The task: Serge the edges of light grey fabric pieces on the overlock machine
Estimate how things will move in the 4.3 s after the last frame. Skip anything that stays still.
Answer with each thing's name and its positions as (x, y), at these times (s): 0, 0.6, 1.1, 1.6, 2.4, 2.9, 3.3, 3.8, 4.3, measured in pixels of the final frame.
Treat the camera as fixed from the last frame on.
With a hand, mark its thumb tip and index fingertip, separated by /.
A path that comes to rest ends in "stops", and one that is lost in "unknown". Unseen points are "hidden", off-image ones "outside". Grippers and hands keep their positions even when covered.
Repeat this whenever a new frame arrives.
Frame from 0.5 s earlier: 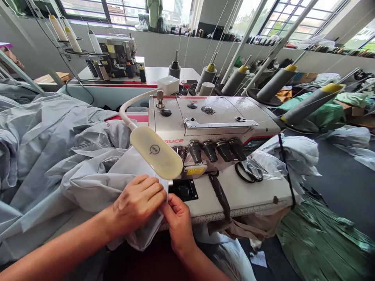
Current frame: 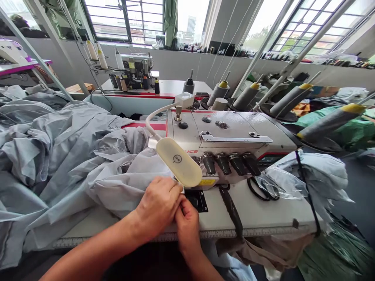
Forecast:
light grey fabric garment piece: (136, 180) (126, 184) (126, 192) (92, 219) (150, 219) (153, 224) (154, 222) (153, 214) (152, 215)
left hand: (173, 190)/(171, 192) (85, 200)/(95, 190) (116, 210)/(119, 216) outside (166, 200)/(168, 203) (168, 197)/(171, 195) (169, 197)/(172, 198) (169, 196)/(174, 196) (172, 195)/(176, 194)
right hand: (170, 202)/(167, 205) (135, 216)/(132, 212) (149, 213)/(144, 210) (158, 213)/(150, 214) (167, 220)/(169, 223) (175, 203)/(174, 213) (175, 206)/(171, 210) (177, 206)/(174, 213) (178, 207)/(177, 217)

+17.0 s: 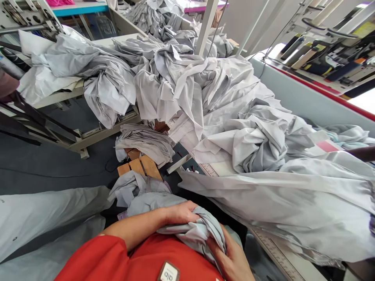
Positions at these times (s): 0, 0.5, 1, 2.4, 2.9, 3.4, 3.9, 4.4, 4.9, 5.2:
light grey fabric garment piece: (299, 207) (299, 207) (299, 207) (299, 207) (299, 207) (299, 203) (309, 216) outside (369, 222) outside
bundle of light grey fabric pieces: (179, 219) (174, 216) (134, 185) (151, 185) (151, 185) hidden hidden hidden hidden hidden
left hand: (208, 221)/(204, 226) (197, 216)/(194, 220) (137, 180)/(134, 179) (202, 216)/(199, 211) (204, 216)/(200, 211) (221, 201)/(222, 201) (245, 180)/(239, 179) outside outside (364, 246)/(346, 237)
right hand: (207, 234)/(204, 217) (199, 232)/(195, 208) (173, 195)/(168, 179) (207, 231)/(202, 219) (209, 233)/(205, 220) outside outside outside/(357, 280) outside outside

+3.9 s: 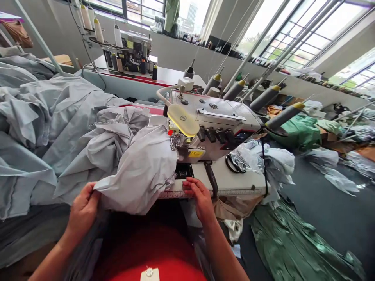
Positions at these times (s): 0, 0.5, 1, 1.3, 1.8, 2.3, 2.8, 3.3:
light grey fabric garment piece: (144, 172) (143, 164) (145, 159) (142, 155) (143, 156) (137, 156) (132, 155) (141, 159)
left hand: (101, 189)/(105, 187) (172, 184)/(178, 175) (169, 182)/(174, 181) (156, 169)/(155, 168) (164, 175)/(173, 175) (168, 166)/(173, 161) (168, 149)/(172, 149) (104, 167)/(109, 166)
right hand: (192, 180)/(187, 177) (172, 177)/(172, 182) (177, 178)/(175, 180) (179, 177)/(175, 176) (181, 165)/(170, 164) (182, 171)/(175, 170) (181, 158)/(174, 158) (176, 154)/(168, 155)

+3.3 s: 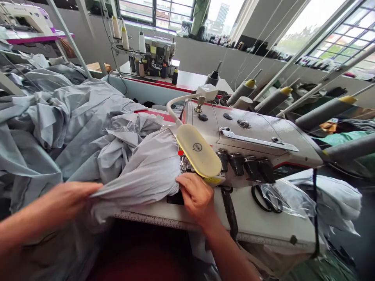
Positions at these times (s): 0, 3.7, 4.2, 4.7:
light grey fabric garment piece: (146, 172) (150, 158) (141, 154) (136, 164)

